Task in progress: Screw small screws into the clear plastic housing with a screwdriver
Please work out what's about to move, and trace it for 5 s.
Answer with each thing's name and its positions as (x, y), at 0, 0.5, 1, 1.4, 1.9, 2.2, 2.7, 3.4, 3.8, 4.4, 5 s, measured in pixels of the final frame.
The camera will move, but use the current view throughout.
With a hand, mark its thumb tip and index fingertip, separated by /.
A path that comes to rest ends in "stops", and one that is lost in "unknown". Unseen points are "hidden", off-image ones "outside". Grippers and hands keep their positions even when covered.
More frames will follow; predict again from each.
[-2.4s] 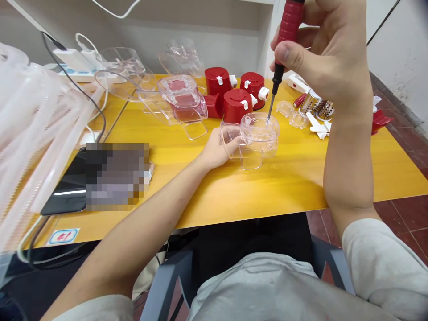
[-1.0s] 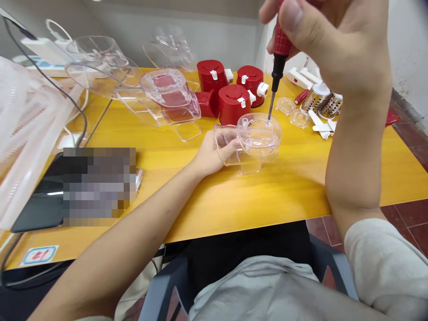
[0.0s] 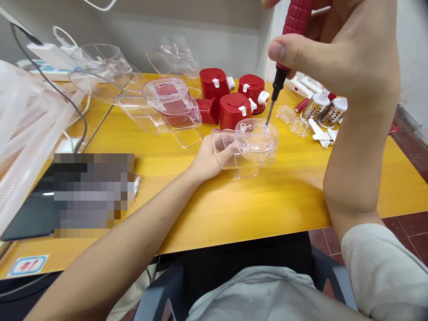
red-handled screwdriver: (286, 55) (287, 46) (283, 43) (282, 45) (282, 51) (282, 49) (283, 50) (281, 49) (281, 51) (281, 53) (286, 52)
right hand: outside (280, 31)/outside (268, 54)/outside (283, 54)/outside (282, 45)/outside (269, 52)/outside (273, 57)/outside (284, 49)/outside (281, 51)/outside (275, 58)/outside (281, 60)/outside

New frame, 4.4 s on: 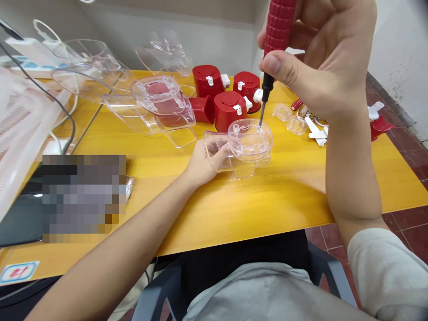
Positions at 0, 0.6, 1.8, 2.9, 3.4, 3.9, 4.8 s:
red-handled screwdriver: (274, 52) (278, 52) (282, 41) (289, 36) (311, 30) (314, 24) (252, 41)
left hand: (243, 142)/(238, 149) (243, 144)/(237, 149) (244, 142)/(237, 150) (212, 148)/(212, 149) unknown
right hand: (267, 58)/outside (272, 60)/outside (275, 42)/outside (282, 12)/outside outside outside (249, 22)/outside

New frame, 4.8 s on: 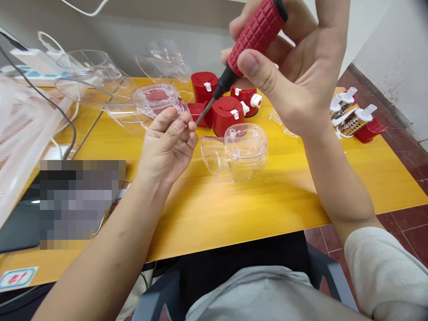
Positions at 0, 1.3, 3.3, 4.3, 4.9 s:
red-handled screwdriver: (242, 55) (227, 70) (305, 41) (275, 60) (279, 65)
small metal screw: (189, 125) (186, 126) (268, 132) (265, 151) (265, 152)
left hand: (190, 122)/(178, 113) (190, 125)/(175, 119) (218, 145)/(212, 125) unknown
right hand: (237, 41)/outside (239, 63)/(250, 14) outside unknown

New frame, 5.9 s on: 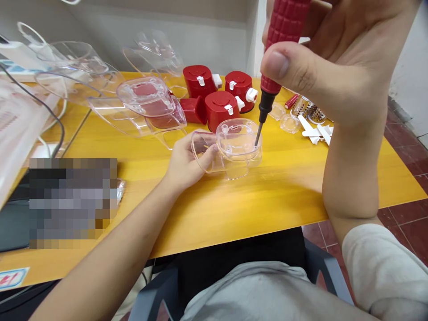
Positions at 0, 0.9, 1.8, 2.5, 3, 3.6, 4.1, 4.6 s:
red-handled screwdriver: (277, 58) (275, 56) (271, 58) (272, 61) (273, 61) (268, 56) (273, 56) (274, 59)
right hand: (283, 33)/outside (262, 34)/outside (268, 41)/(231, 14) (249, 61)/outside (253, 63)/(229, 24) unknown

